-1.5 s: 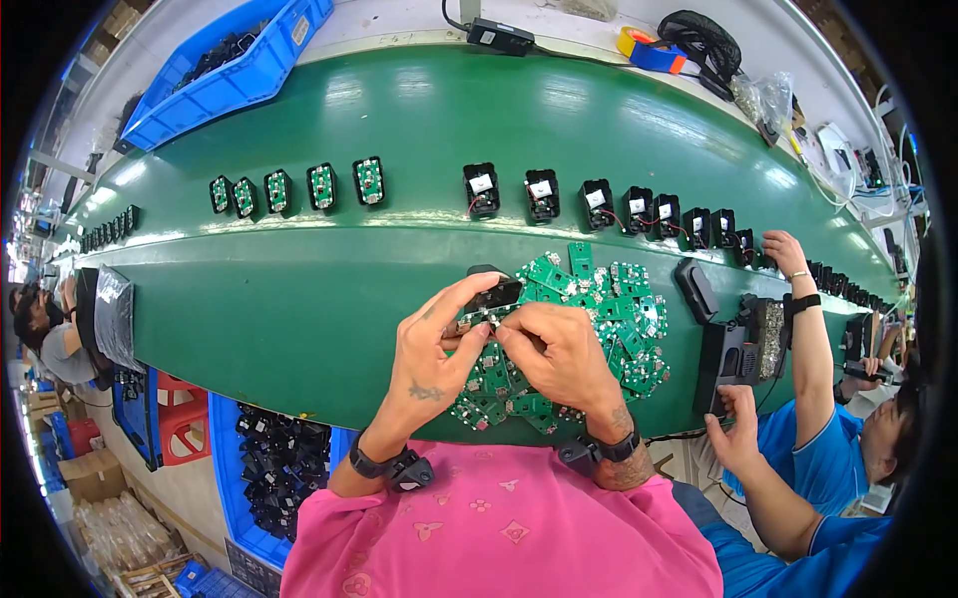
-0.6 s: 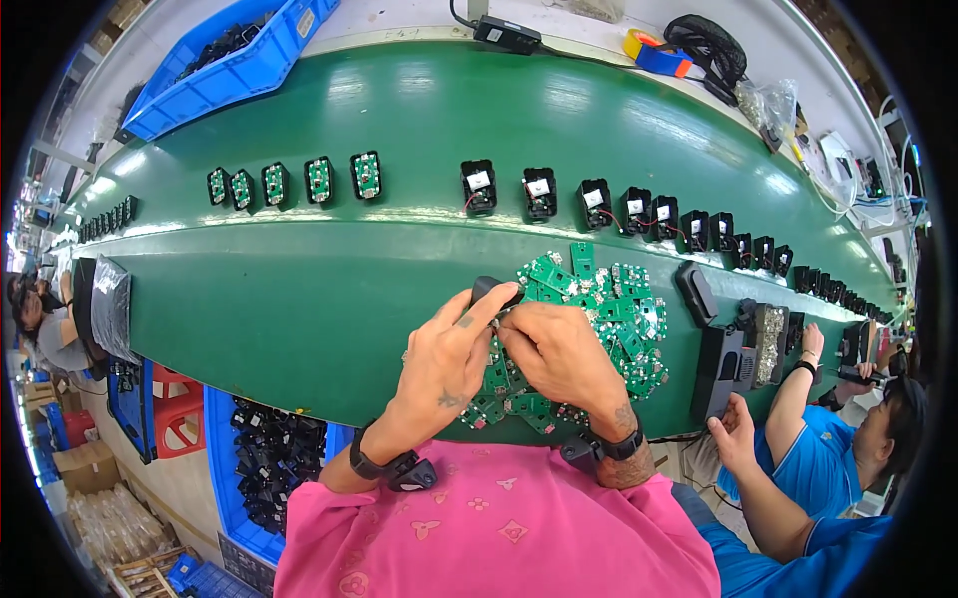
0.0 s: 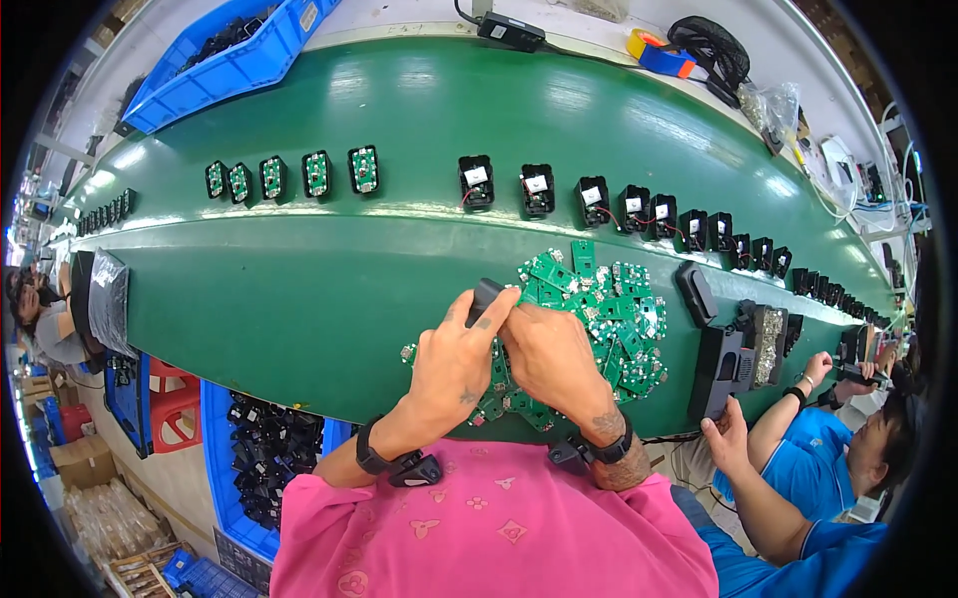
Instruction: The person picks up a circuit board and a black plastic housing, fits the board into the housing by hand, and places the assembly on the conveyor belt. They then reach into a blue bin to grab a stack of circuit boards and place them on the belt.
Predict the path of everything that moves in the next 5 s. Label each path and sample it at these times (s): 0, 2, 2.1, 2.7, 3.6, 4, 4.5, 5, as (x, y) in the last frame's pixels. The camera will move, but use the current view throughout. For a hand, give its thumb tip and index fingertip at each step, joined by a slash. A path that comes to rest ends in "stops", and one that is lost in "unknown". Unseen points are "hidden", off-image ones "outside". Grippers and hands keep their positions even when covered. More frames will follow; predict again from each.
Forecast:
black plastic housing: (485, 302) (492, 288) (494, 284) (507, 282) (505, 285) (489, 270) (515, 302) (416, 176)
green circuit board: hidden (493, 315) (502, 311) (508, 290) (504, 292) (489, 272) (444, 212) (416, 175)
left hand: (482, 329)/(513, 289) (498, 318)/(505, 265) (490, 315)/(495, 263) (487, 299)/(490, 251) (494, 288)/(490, 268) (472, 274)/(471, 256) (493, 306)/(507, 279) (409, 169)/(411, 153)
right hand: (505, 330)/(511, 331) (529, 303)/(538, 327) (525, 308)/(530, 329) (523, 308)/(529, 320) (513, 285)/(505, 254) (496, 295)/(499, 231) (515, 323)/(519, 252) (496, 355)/(485, 330)

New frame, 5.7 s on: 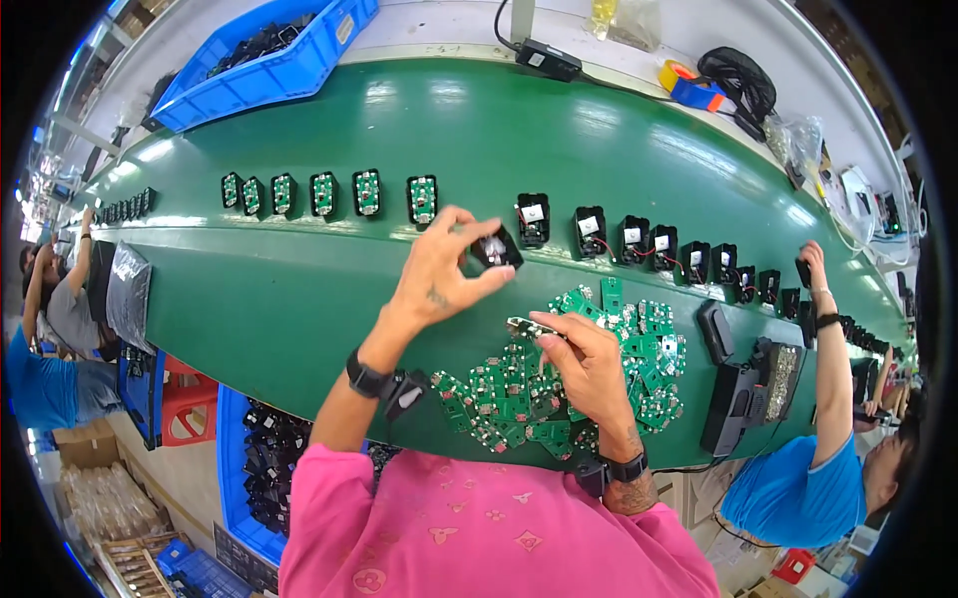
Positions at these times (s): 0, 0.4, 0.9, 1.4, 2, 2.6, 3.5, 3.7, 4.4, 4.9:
black plastic housing: (495, 250) (508, 323) (532, 314) (534, 328) (525, 308) (540, 312) (507, 314) (511, 315) (520, 316) (533, 325)
green circuit board: (531, 327) (531, 333) (539, 330) (533, 346) (539, 334) (544, 346) (529, 329) (523, 325) (525, 326) (535, 323)
left hand: (501, 276)/(495, 228) (520, 350)/(521, 293) (541, 359)/(534, 285) (531, 355)/(535, 300) (524, 348)/(521, 297) (524, 356)/(544, 314) (519, 344)/(511, 290) (524, 348)/(514, 293) (507, 332)/(524, 290) (527, 322)/(532, 298)
right hand: (543, 339)/(536, 323) (541, 342)/(545, 320) (548, 332)/(559, 310) (530, 354)/(530, 341) (557, 352)/(561, 350) (557, 361)/(562, 360) (549, 333)/(558, 339) (542, 341)/(544, 335) (541, 339)/(546, 349) (544, 327)/(553, 301)

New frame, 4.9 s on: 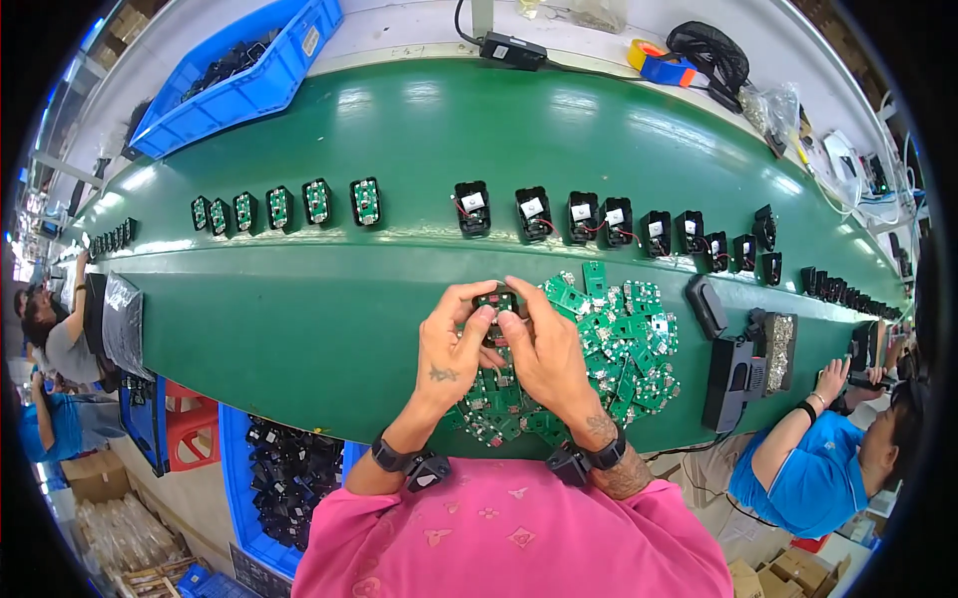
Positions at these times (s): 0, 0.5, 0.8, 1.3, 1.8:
black plastic housing: (495, 314) (471, 287) (486, 316) (416, 208) (413, 193)
green circuit board: (495, 311) (471, 284) (448, 251) (416, 208) (412, 190)
left hand: (487, 311)/(491, 287) (465, 286)/(466, 263) (477, 325)/(469, 294) (408, 201)/(411, 186) (468, 245)/(465, 171)
right hand: (505, 315)/(513, 287) (479, 287)/(477, 254) (489, 323)/(486, 274) (514, 333)/(514, 300) (498, 385)/(489, 344)

